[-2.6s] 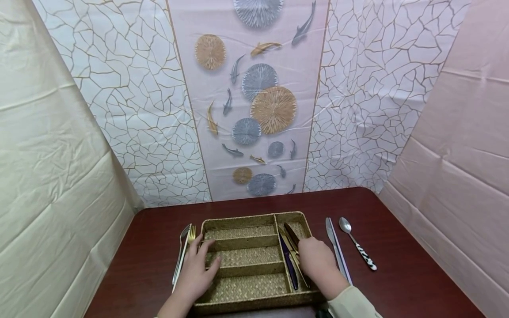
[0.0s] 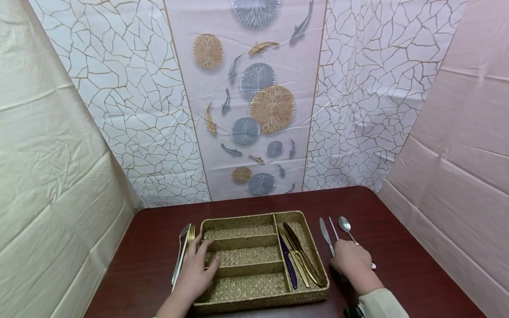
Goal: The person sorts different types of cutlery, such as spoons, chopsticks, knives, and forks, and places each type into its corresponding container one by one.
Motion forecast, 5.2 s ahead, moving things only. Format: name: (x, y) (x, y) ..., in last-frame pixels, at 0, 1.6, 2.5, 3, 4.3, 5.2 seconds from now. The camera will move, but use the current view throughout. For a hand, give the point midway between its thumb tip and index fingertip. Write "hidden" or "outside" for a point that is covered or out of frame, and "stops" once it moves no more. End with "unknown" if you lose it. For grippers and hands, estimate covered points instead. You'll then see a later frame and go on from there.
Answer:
silver table knife: (332, 249) (319, 237) (306, 251) stops
lilac chopstick: (337, 238) (337, 238) (337, 238) (337, 238) (337, 238) (336, 250)
right hand: (341, 258) (332, 252) (313, 258) (309, 255) (308, 255) (348, 255)

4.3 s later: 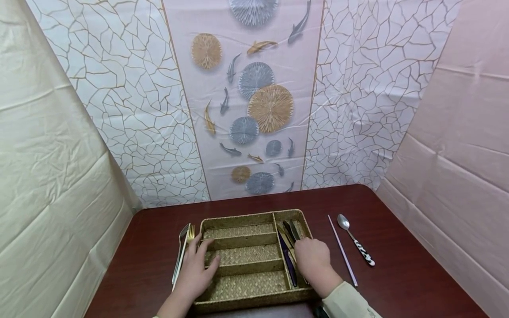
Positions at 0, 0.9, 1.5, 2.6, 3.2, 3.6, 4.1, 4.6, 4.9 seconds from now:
lilac chopstick: (341, 248) (337, 246) (339, 246) (231, 271) (237, 280) (237, 286) (238, 291) stops
left hand: (223, 246) (222, 244) (215, 240) (209, 241) (208, 244) stops
right hand: (307, 253) (347, 252) (350, 256) (255, 277) (260, 282) (261, 283) (265, 280) (267, 283) (279, 251)

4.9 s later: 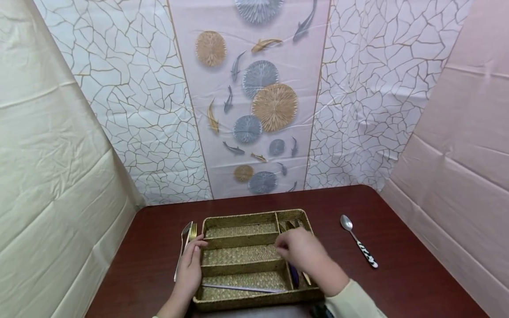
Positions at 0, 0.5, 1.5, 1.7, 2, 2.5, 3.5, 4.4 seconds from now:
spoon with black-and-white handle: (358, 241) (358, 241) (358, 241) (358, 241) (358, 241) (346, 233) (263, 242) (245, 253)
right hand: (282, 251) (327, 225) (364, 246) (366, 245) (367, 243) (351, 234) (274, 244) (259, 245)

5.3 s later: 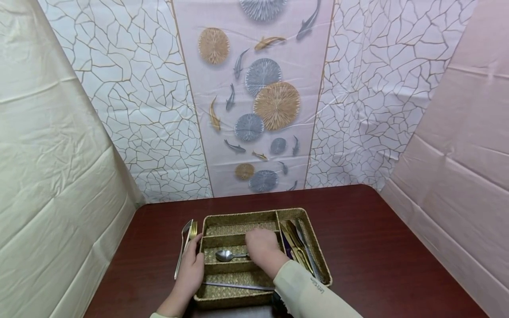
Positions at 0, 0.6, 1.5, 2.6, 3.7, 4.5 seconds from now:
silver fork: (181, 248) (181, 248) (181, 248) (180, 247) (176, 241) (212, 219)
left hand: (207, 240) (207, 240) (207, 240) (187, 244) (182, 241) (219, 219)
right hand: (258, 247) (260, 246) (315, 232) stops

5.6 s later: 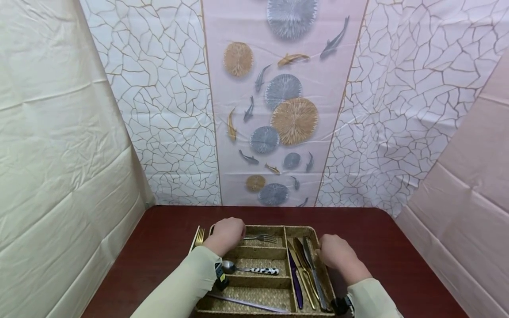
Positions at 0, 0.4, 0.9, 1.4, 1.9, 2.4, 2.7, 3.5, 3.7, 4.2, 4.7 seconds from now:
gold fork: (197, 244) (197, 244) (197, 244) (197, 244) (197, 244) (197, 244) (197, 244) (198, 257) (197, 256) (189, 256) (189, 246)
left hand: (243, 233) (246, 236) (248, 237) (246, 237) (233, 224) (204, 240) (194, 254) (196, 258) (198, 256) (196, 256) (194, 244)

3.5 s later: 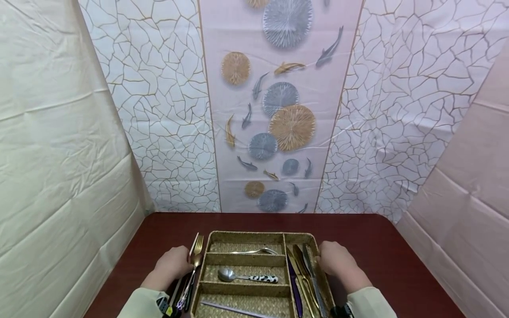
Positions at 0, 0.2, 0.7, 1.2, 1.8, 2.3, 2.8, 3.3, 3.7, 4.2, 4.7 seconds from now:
gold fork: (193, 262) (192, 262) (185, 263) (186, 252) (198, 230) (221, 229) (236, 232) (242, 239) (245, 240) (245, 246) (245, 251)
left hand: (194, 265) (197, 263) (194, 263) (193, 251) (210, 230) (231, 227) (244, 233) (245, 239) (243, 237) (245, 240) (243, 241)

